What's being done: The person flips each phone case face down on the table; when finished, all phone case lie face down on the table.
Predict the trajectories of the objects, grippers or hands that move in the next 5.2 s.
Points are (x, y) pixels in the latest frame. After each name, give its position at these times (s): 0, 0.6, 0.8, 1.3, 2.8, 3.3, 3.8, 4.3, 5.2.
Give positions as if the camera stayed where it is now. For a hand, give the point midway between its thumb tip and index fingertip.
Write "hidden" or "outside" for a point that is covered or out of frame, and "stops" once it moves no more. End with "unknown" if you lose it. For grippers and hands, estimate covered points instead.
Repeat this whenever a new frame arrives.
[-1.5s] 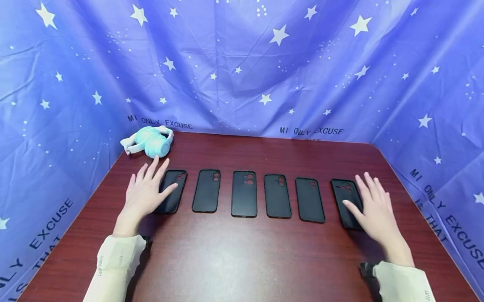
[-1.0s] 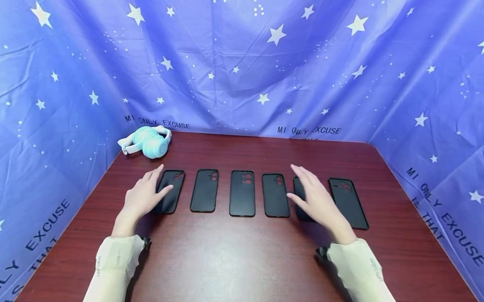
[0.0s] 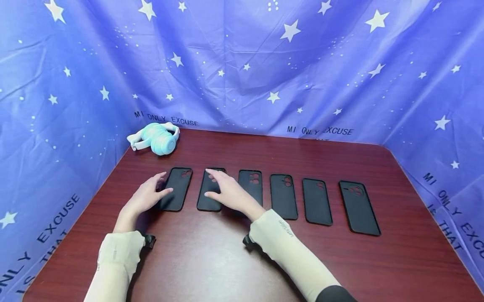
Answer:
left hand: (170, 181) (170, 181) (170, 181) (167, 181) (169, 180) (174, 181) (178, 187) (177, 189) (169, 188)
right hand: (207, 182) (185, 186) (184, 186) (184, 188) (181, 186) (181, 186) (180, 185) (186, 185) (186, 190)

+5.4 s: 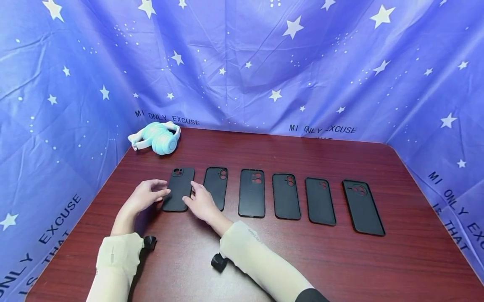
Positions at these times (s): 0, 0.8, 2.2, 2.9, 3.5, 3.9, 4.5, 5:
left hand: (170, 187) (193, 176) (208, 182) (207, 182) (208, 180) (211, 179) (215, 180) (217, 183)
right hand: (190, 189) (220, 179) (224, 183) (226, 179) (222, 183) (222, 181) stops

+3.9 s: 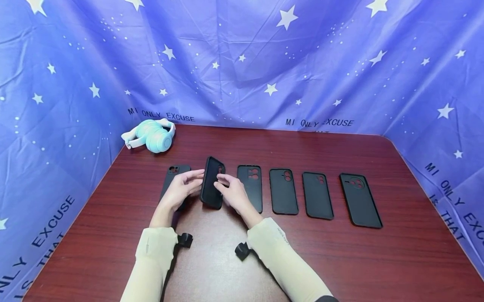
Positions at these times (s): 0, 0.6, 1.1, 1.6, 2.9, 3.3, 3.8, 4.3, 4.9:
left hand: (206, 176) (210, 177) (213, 181) (209, 181) (199, 180) (199, 180) (208, 175) (228, 177) (239, 176)
right hand: (218, 179) (216, 176) (218, 176) (221, 175) (219, 183) (219, 183) (233, 174) (252, 175) (258, 176)

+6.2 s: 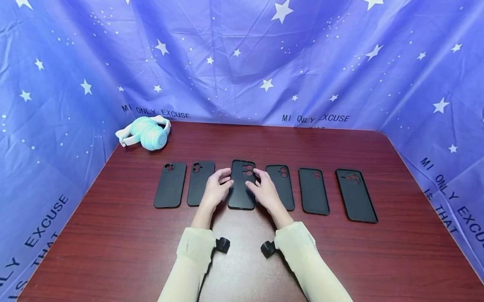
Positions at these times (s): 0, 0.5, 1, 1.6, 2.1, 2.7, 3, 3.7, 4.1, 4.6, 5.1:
right hand: (253, 175) (252, 175) (249, 176) (245, 176) (242, 175) (241, 174) (244, 174) (250, 176) stops

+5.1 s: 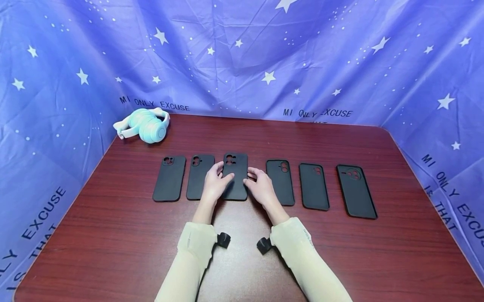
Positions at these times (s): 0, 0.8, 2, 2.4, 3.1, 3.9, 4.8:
left hand: (231, 168) (233, 165) (269, 170) (271, 171) (270, 169) (266, 168) (265, 166)
right hand: (249, 174) (251, 171) (294, 169) (294, 173) (289, 173) (287, 172) (283, 171)

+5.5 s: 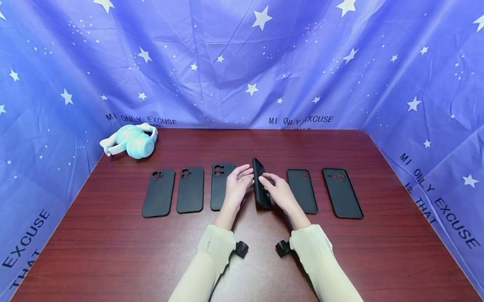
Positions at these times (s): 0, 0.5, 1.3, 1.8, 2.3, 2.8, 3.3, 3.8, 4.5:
left hand: (254, 171) (259, 174) (261, 180) (260, 179) (259, 178) stops
right hand: (265, 175) (263, 175) (266, 174) (269, 173) (274, 172) (275, 175) (272, 177) stops

